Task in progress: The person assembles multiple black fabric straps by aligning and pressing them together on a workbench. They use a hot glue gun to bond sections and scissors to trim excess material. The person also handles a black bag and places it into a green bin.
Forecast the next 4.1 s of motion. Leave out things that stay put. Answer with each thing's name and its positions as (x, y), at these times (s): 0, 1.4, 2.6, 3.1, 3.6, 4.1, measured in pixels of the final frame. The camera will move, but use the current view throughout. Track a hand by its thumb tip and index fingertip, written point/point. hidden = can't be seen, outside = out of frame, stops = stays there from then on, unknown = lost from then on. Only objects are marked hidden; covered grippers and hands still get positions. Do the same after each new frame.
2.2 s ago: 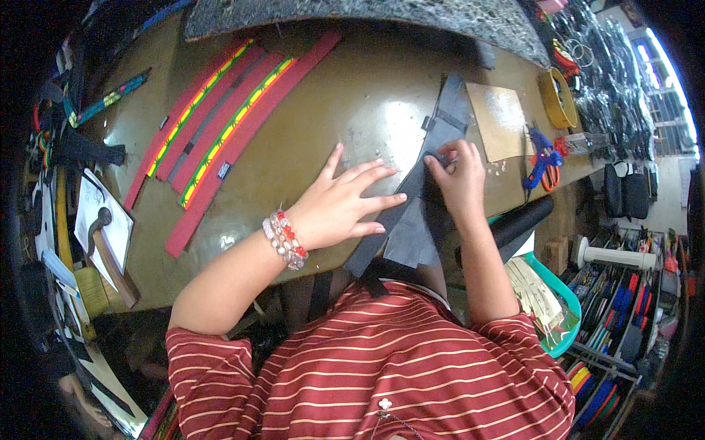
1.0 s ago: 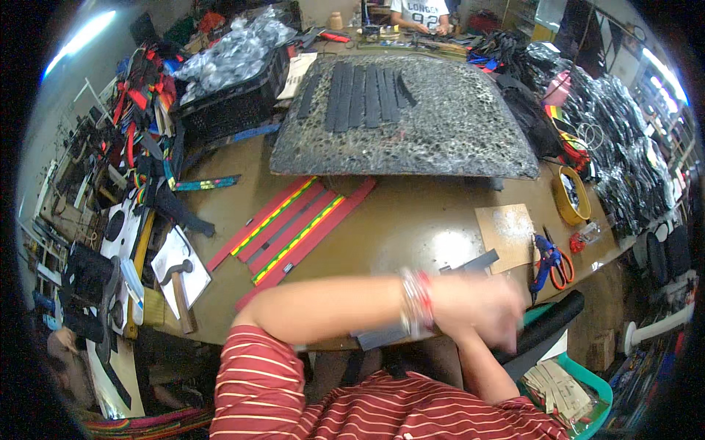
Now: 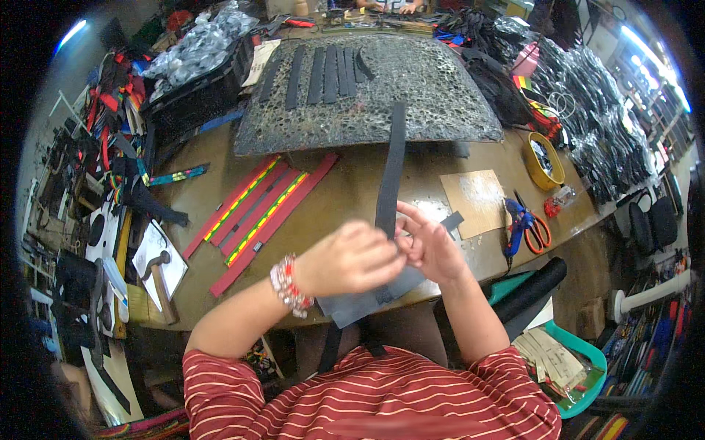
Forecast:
black strap panel with grey backing: (374, 297) (369, 294) (356, 315) (369, 310) stops
long black webbing strap: (391, 176) (392, 261) (396, 284) (386, 278) stops
left hand: (378, 269)/(399, 262) (329, 309)/(316, 283) (325, 307)/(325, 297) (325, 302)/(321, 293) stops
right hand: (434, 226)/(398, 213) (363, 276)/(365, 272) (340, 298)/(341, 292) (397, 275)/(400, 274) stops

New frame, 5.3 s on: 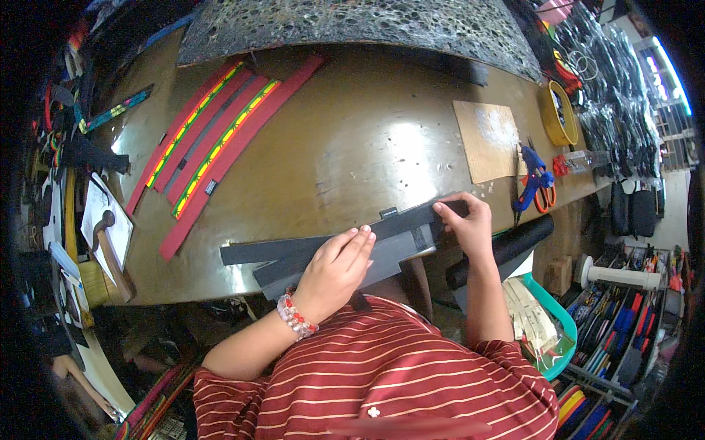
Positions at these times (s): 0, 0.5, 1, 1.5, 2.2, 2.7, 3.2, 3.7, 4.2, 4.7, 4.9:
black strap panel with grey backing: (372, 251) (373, 250) (349, 256) (345, 254) (344, 255) (343, 242) (355, 224) (354, 225) (370, 212) (355, 210) (368, 213)
long black webbing strap: (369, 234) (371, 232) (363, 236) (361, 234) (360, 234) (358, 225) (361, 202) (298, 227) (382, 188) (385, 182) (385, 183)
blue hot glue gun: (533, 172) (533, 172) (533, 172) (533, 172) (533, 172) (533, 172) (492, 156) (429, 180) (472, 170) (531, 176) (532, 179)
left hand: (366, 264)/(372, 235) (363, 264)/(369, 237) (414, 269)/(417, 223) unknown
right hand: (436, 204)/(439, 204) (431, 204)/(439, 204) (431, 226)/(434, 216) (454, 195)/(457, 195) (453, 199)/(457, 197) (519, 198)/(535, 197) (482, 177)/(487, 159) (421, 197)/(433, 181) (463, 185)/(479, 174) (514, 195)/(544, 196) (459, 208)/(482, 190)

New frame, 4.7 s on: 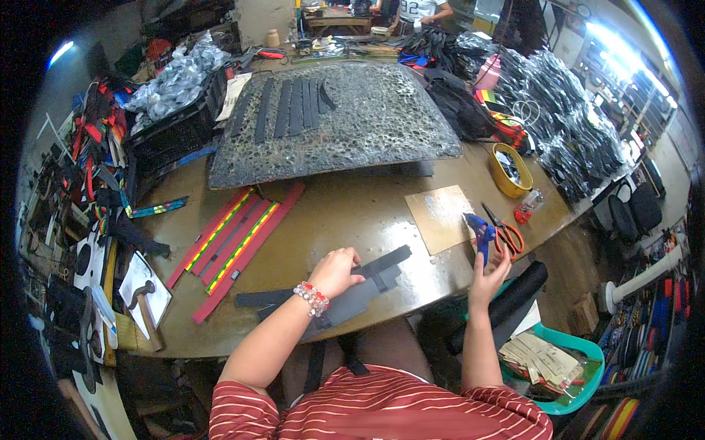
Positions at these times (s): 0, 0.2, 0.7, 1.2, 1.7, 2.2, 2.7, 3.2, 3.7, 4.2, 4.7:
black strap panel with grey backing: (344, 294) (354, 295) (322, 299) (323, 296) (334, 268) (339, 272) (341, 311) (293, 312) (331, 315) stops
long black webbing strap: (363, 269) (364, 270) (321, 293) (322, 293) hidden hidden hidden hidden hidden hidden hidden
long black webbing strap: (296, 106) (296, 106) (296, 106) (296, 106) (296, 106) (296, 106) (296, 99) (322, 269) (349, 306) stops
left hand: (362, 279)/(354, 264) (361, 277)/(356, 267) (363, 283)/(360, 268) (361, 287)/(361, 275) (343, 258)/(321, 257) (301, 133)/(294, 132) (299, 120)/(297, 125) (258, 280)/(262, 259) (280, 351)/(278, 340) (284, 357)/(276, 339) (286, 356)/(276, 339)
right hand: (475, 254)/(505, 245) (426, 278)/(440, 258) (406, 271)/(417, 253) (407, 273)/(409, 263) (331, 315)/(336, 279) (370, 300)/(357, 285) (368, 331)/(352, 320) (348, 298)/(299, 235) (314, 312)/(313, 304) (297, 317)/(297, 307) (297, 316)/(297, 306)

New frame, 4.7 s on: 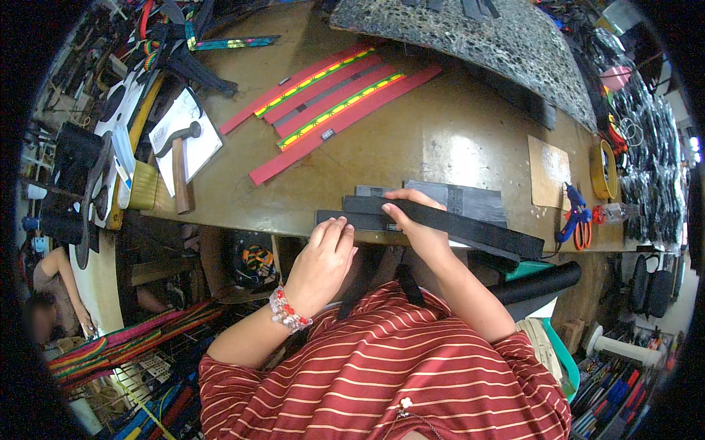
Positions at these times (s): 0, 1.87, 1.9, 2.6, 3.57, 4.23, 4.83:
long black webbing strap: (441, 220) (442, 207) (440, 207) (420, 209) (432, 210) stops
left hand: (351, 251)/(349, 228) (341, 241)/(351, 212) (342, 240)/(353, 209) (358, 231)/(361, 210) (395, 233)/(433, 211) (404, 225)/(447, 209) (402, 223)/(446, 209)
right hand: (384, 208)/(387, 196) (427, 199)/(429, 193) (427, 200)/(431, 194) (417, 206)/(425, 200) (470, 206)/(475, 202) (483, 205)/(489, 199) (493, 212)/(500, 209)

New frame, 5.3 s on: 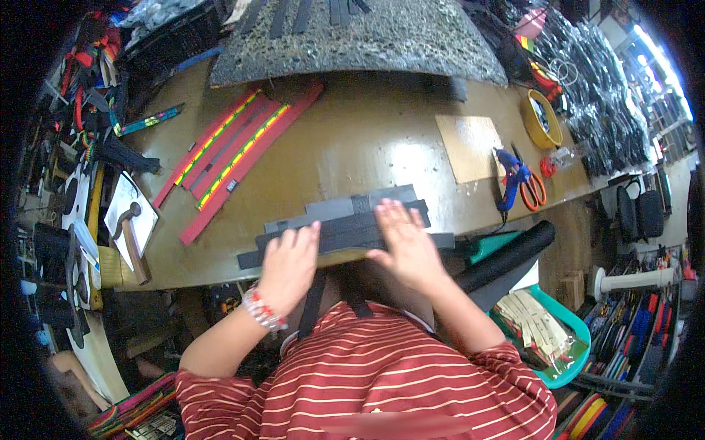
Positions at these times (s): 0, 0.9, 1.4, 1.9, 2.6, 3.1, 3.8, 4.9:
black strap panel with grey backing: (352, 225) (386, 222) (383, 219) (387, 217) (385, 218) (368, 223) (365, 222) (387, 218)
long black webbing strap: (344, 224) (384, 218) (377, 217) hidden hidden hidden hidden hidden
medium black webbing strap: hidden (347, 2) outside (353, 239) (342, 243) (373, 201) (367, 204) (374, 202)
left hand: (304, 256)/(314, 223) (312, 267)/(314, 242) (312, 265)/(312, 245) (312, 265)/(308, 241) (311, 260)/(309, 242) (307, 253)/(308, 235) (310, 245)/(321, 218) (364, 222)/(385, 196)
right hand: (369, 253)/(380, 206) (351, 17)/(356, 12) outside (320, 213)/(325, 210) (323, 214)/(330, 209) (379, 196)/(384, 193) (376, 200)/(384, 195) (419, 186)/(426, 185)

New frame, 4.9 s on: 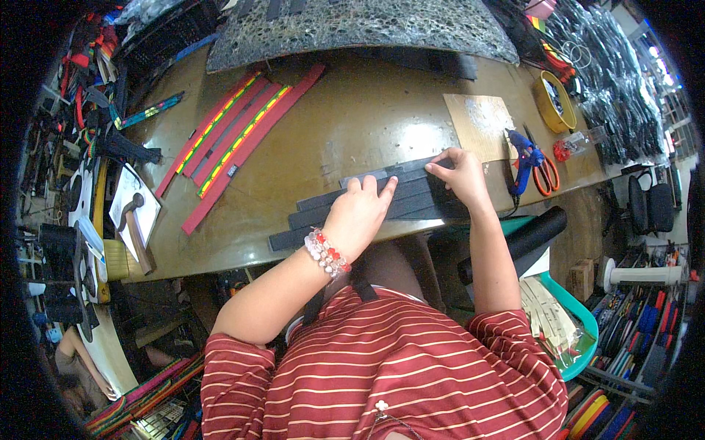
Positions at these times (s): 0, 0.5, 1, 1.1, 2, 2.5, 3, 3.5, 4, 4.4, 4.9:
black strap panel with grey backing: (394, 200) (397, 199) (396, 200) (395, 199) (396, 200) (386, 202) (376, 209) stops
short black webbing strap: hidden hidden hidden hidden outside (467, 20) (379, 188) (386, 176) (384, 175) (382, 174) (396, 176)
left hand: (370, 205)/(392, 178) (373, 202)/(396, 178) (372, 202)/(395, 178) (373, 203)/(394, 178) (342, 229)/(349, 206) (339, 229)/(346, 210) (346, 195)/(346, 181) (334, 221)/(338, 206) (333, 220)/(338, 205) (332, 216)/(344, 190) (333, 214)/(341, 189)
right hand: (427, 168)/(435, 166) (439, 162)/(445, 163) (447, 164)/(453, 163) (444, 170)/(447, 164) outside (476, 13)/(460, 14) (366, 189)/(361, 181) (365, 178)/(369, 178) (364, 180)/(370, 179) (365, 179)/(371, 177) (408, 170)/(414, 169)

